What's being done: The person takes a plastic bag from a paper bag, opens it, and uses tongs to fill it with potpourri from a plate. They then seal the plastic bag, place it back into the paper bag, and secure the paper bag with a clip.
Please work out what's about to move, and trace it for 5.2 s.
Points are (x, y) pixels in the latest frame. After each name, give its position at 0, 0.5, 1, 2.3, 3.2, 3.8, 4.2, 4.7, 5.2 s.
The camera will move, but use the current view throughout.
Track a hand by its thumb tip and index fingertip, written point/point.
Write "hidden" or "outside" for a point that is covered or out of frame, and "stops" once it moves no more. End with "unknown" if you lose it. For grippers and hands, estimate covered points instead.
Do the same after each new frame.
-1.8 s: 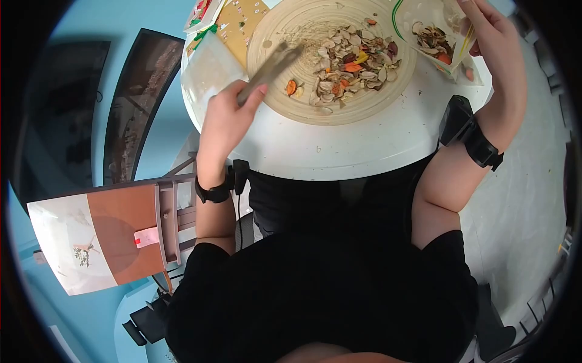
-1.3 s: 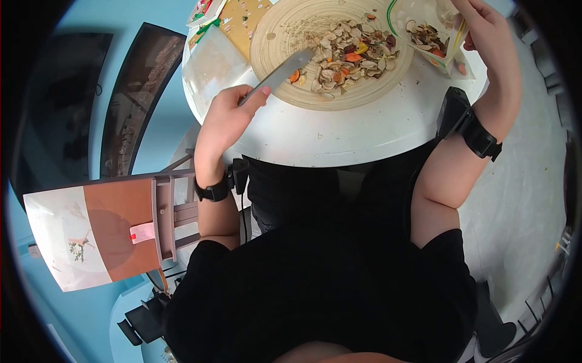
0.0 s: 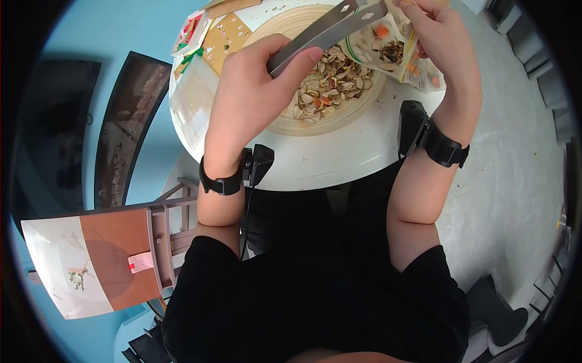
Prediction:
metal tongs: (323, 34) (294, 73) (316, 89) (294, 66) (322, 77) (324, 31) (302, 52) (333, 64) (321, 79)
clear plastic zip bag with green seal: (389, 45) (393, 45) (393, 47) (400, 49) (401, 50) (395, 45) (411, 42) (408, 43) (405, 43)
left hand: (309, 55)/(288, 67) (286, 86)/(274, 104) (310, 103)/(292, 106) (291, 76)/(277, 96) (315, 90)/(298, 99) (316, 52)/(295, 64) (297, 63)/(277, 81) (330, 77)/(308, 83) (314, 94)/(297, 100)
right hand: outside/(399, 13) (418, 3)/(413, 13) (415, 3)/(411, 16) (428, 7)/(421, 19) (428, 8)/(422, 23) (419, 2)/(415, 16) (442, 7)/(435, 12) (438, 5)/(431, 9) (431, 2)/(423, 11)

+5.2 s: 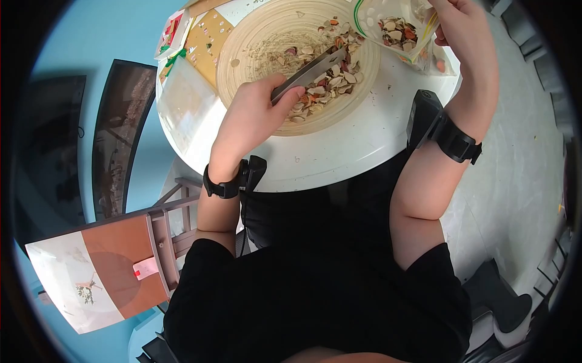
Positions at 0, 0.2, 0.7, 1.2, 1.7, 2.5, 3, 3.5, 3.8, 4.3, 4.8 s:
metal tongs: (307, 74) (302, 75) (311, 35) (318, 36) (231, 116) (292, 90) (277, 46) (283, 63) (298, 72) (303, 83) (305, 35)
left hand: (301, 91)/(284, 98) (295, 90)/(278, 100) (295, 55)/(279, 66) (315, 52)/(289, 54) (226, 131)/(215, 148) (289, 109)/(269, 118) (277, 72)/(256, 86) (276, 77)/(261, 97) (293, 89)/(273, 104) (298, 96)/(282, 108) (299, 58)/(277, 68)

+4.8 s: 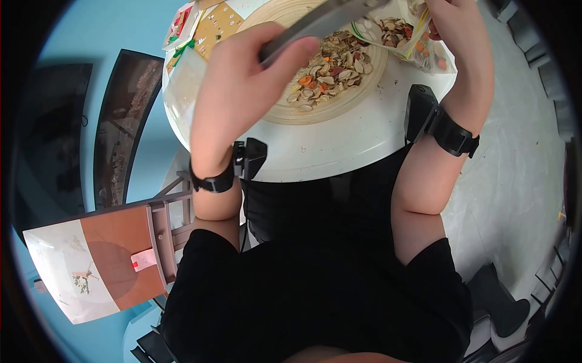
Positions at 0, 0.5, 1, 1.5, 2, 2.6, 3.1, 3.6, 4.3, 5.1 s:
metal tongs: (318, 25) (298, 44) (315, 62) (292, 48) (266, 46) (295, 91) (292, 83) (294, 38) (264, 96) (293, 96)
left hand: (312, 45)/(289, 54) (294, 57)/(277, 73) (312, 80)/(292, 84) (284, 66)/(272, 75) (263, 66)/(249, 83) (291, 108)/(273, 114) (285, 100)/(268, 111) (289, 64)/(273, 73) (255, 110)/(243, 129) (285, 115)/(267, 125)

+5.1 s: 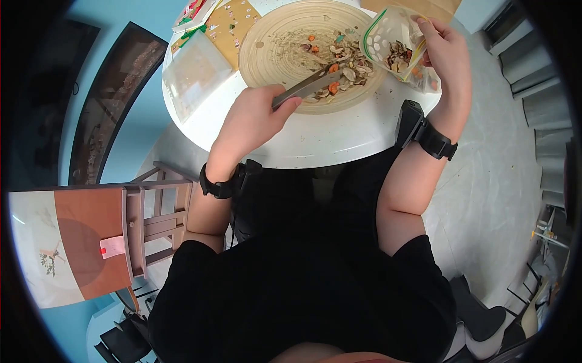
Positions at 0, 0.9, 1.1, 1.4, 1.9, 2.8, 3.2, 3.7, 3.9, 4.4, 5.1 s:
metal tongs: (307, 86) (285, 49) (306, 59) (322, 70) (306, 51) (315, 60) (330, 78) (313, 61) (327, 34) (290, 60) (305, 85)
left hand: (298, 100)/(277, 109) (279, 60)/(261, 75) (299, 68)/(278, 82) (319, 84)/(296, 89) (300, 65)/(281, 76) (307, 68)/(286, 80) (323, 91)/(301, 94) (306, 72)/(288, 80) (319, 52)/(299, 59) (285, 71)/(265, 88) (299, 99)/(274, 107)
right hand: (420, 20)/(413, 19) (423, 21)/(417, 21) (423, 21)/(417, 21) (422, 20)/(416, 20) (427, 21)/(420, 24) (433, 24)/(425, 24) (429, 22)/(422, 25) (431, 23)/(423, 26) (430, 22)/(422, 25) (436, 25)/(428, 27) (431, 23)/(424, 25)

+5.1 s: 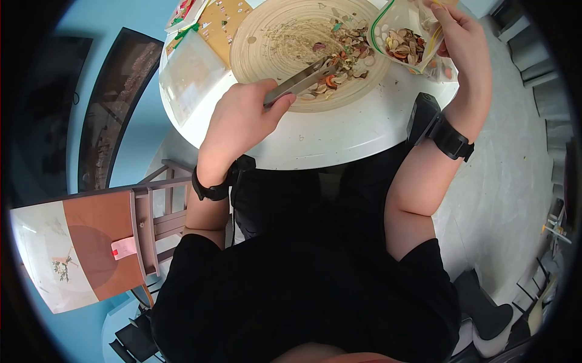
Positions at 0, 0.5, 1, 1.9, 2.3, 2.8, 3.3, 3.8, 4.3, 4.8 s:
metal tongs: (298, 81) (296, 79) (344, 16) (296, 88) (295, 88) (296, 55) (266, 79) (294, 103) (291, 93) (345, 15)
left hand: (292, 98)/(267, 108) (288, 94)/(268, 102) (330, 40)/(303, 45) (285, 104)/(264, 113) (285, 103)/(266, 114) (285, 74)/(267, 88) (258, 96)/(240, 114) (286, 121)/(261, 132) (279, 110)/(261, 123) (330, 32)/(304, 46)

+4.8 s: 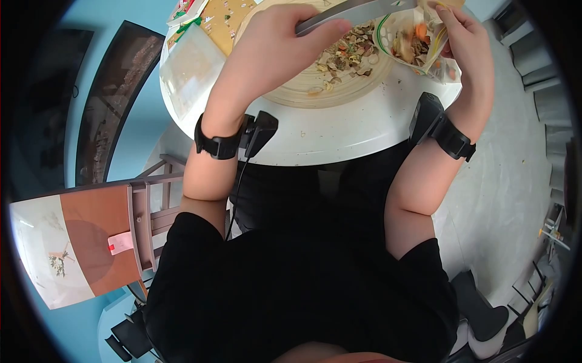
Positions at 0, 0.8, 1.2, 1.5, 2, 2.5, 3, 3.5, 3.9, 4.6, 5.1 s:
metal tongs: (353, 13) (293, 82) (301, 53) (340, 17) (331, 37) (332, 48) (322, 21) (301, 10) (348, 34) (312, 65) (313, 59)
clear plastic zip bag with green seal: (415, 40) (414, 40) (414, 40) (418, 39) (425, 39) (422, 38) (420, 38) (428, 39) (428, 40) (424, 40) (422, 40)
left hand: (337, 29)/(310, 42) (285, 98)/(265, 104) (291, 72)/(270, 83) (325, 37)/(300, 44) (326, 46)/(300, 56) (328, 62)/(305, 64) (318, 38)/(296, 46) (303, 19)/(277, 32) (342, 45)/(318, 46) (303, 81)/(280, 85) (303, 73)/(284, 78)
right hand: (442, 6)/(433, 8) (441, 6)/(434, 10) (441, 6)/(433, 10) (452, 7)/(438, 9) (461, 11)/(448, 14) (457, 8)/(445, 13) (455, 8)/(443, 13) (465, 13)/(451, 16) (463, 13)/(452, 20) (455, 9)/(443, 15) (453, 7)/(440, 11)

